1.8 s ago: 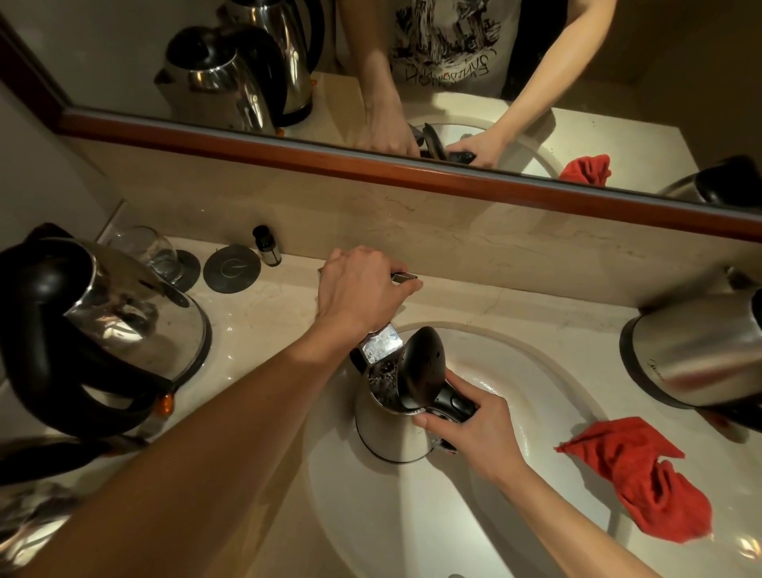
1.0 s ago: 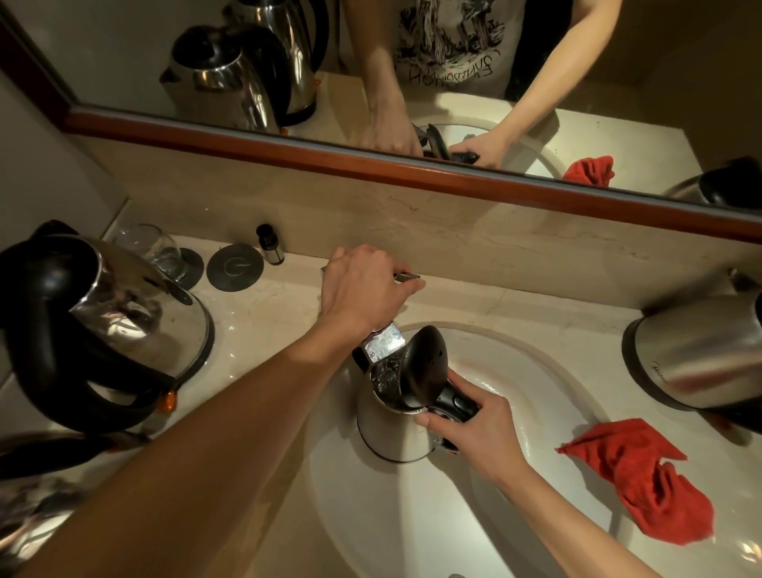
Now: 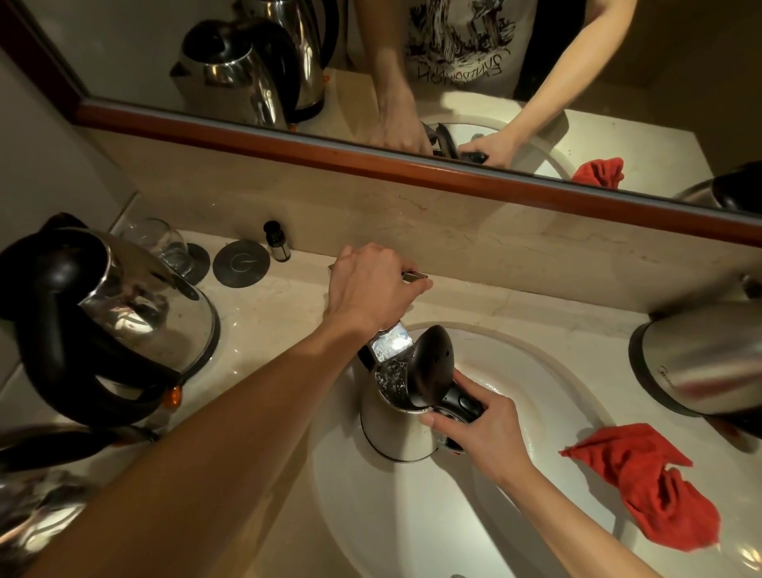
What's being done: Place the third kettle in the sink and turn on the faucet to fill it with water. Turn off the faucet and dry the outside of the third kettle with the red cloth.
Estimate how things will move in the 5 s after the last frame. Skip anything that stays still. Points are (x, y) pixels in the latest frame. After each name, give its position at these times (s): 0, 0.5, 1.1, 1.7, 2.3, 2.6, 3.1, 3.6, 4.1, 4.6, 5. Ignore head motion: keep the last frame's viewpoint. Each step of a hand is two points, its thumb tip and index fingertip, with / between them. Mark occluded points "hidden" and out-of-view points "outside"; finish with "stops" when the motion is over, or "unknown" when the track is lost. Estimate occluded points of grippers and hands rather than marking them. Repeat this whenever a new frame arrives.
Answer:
brushed steel kettle with black lid: (406, 405) (406, 404) (406, 404) (407, 407) (458, 428) (579, 464) outside outside outside outside outside
red cloth: (648, 483) (648, 483) (648, 483) (648, 483) (648, 483) (648, 483) (648, 483) (648, 483) (690, 494) (695, 510) outside
chrome faucet handle: (411, 275) (410, 276) (411, 277) (406, 276) (400, 287) stops
left hand: (433, 270)/(413, 266) (432, 268)/(414, 263) (430, 268)/(412, 268) (419, 275)/(409, 279) (450, 282)/(433, 268) (673, 447)/(673, 349) outside outside outside/(713, 462) (745, 523)/(729, 520) outside
right hand: (426, 424)/(443, 368) (425, 423)/(443, 368) (424, 422)/(442, 366) (424, 425)/(443, 368) (481, 446)/(506, 392) (607, 502)/(639, 424) outside outside outside outside outside

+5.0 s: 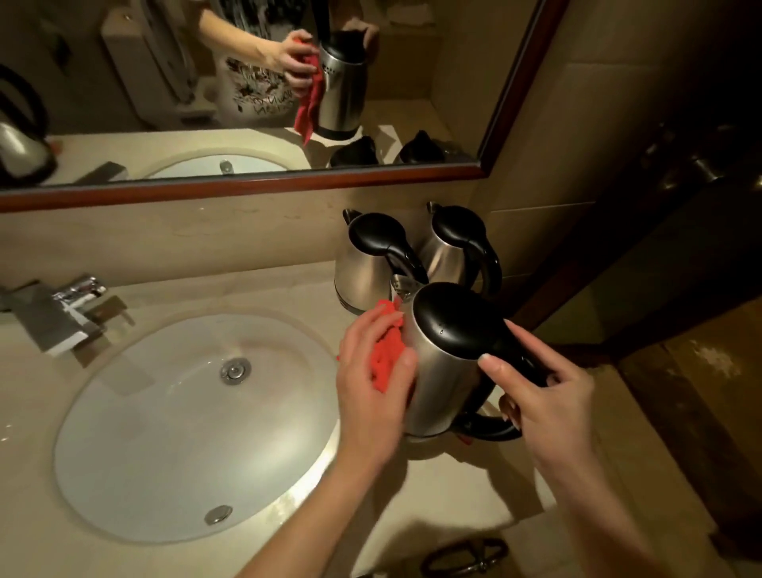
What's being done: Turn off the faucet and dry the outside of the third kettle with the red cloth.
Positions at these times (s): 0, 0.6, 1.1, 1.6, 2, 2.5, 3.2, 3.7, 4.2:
brushed steel kettle with black lid: (445, 361) (445, 331) (400, 351) (416, 341) (455, 353) (464, 357) (452, 354) (454, 349) (470, 349)
red cloth: (383, 352) (358, 353) (391, 277) (393, 417) (398, 415) (411, 438) stops
left hand: (414, 349)/(407, 315) (360, 342)/(353, 313) (455, 314)/(455, 297) (447, 469)/(452, 430) (454, 449)/(452, 438) (482, 377)/(442, 301) (468, 376)/(441, 303) (467, 373)/(440, 302) (369, 379)/(341, 333)
right hand: (485, 366)/(503, 317) (459, 335)/(479, 282) (431, 342)/(437, 301) (448, 334)/(471, 296) (497, 336)/(516, 308) (511, 347)/(535, 321) (492, 343)/(519, 320) (488, 342)/(513, 324) (383, 391)/(406, 352)

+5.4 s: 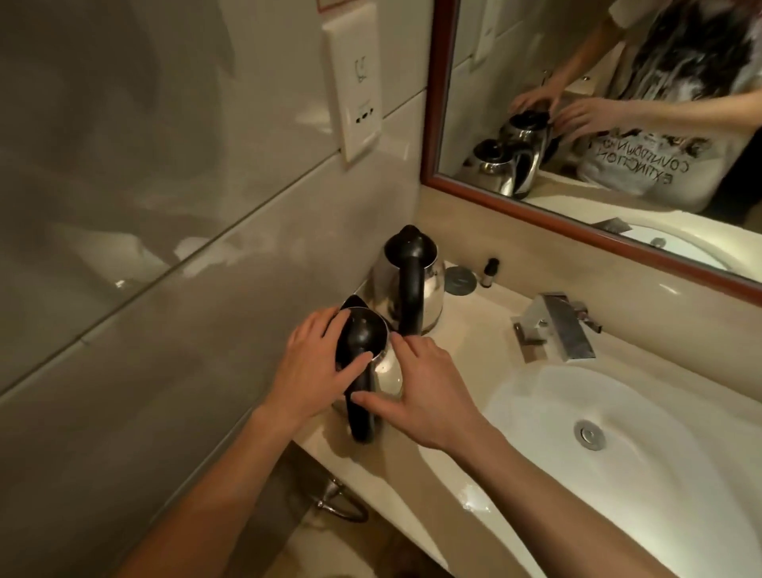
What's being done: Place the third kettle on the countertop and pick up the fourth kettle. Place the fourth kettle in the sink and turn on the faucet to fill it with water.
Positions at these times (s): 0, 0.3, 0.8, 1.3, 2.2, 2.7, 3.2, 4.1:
shiny steel kettle with black lid: (364, 364) (358, 357) (363, 383) (492, 408) (620, 456) (575, 412) (573, 399) (576, 397)
left hand: (370, 351)/(349, 310) (366, 345)/(355, 317) (382, 373)/(357, 345) (516, 397)/(491, 356) (648, 436)/(667, 392) (604, 333)/(606, 315) (614, 320)/(599, 317) (619, 318)/(595, 316)
right hand: (351, 389)/(378, 336) (338, 389)/(369, 387) (392, 396)/(404, 400) (508, 421)/(536, 434) (612, 453)/(636, 425) (589, 428)/(617, 402) (588, 413)/(618, 386) (589, 411)/(617, 382)

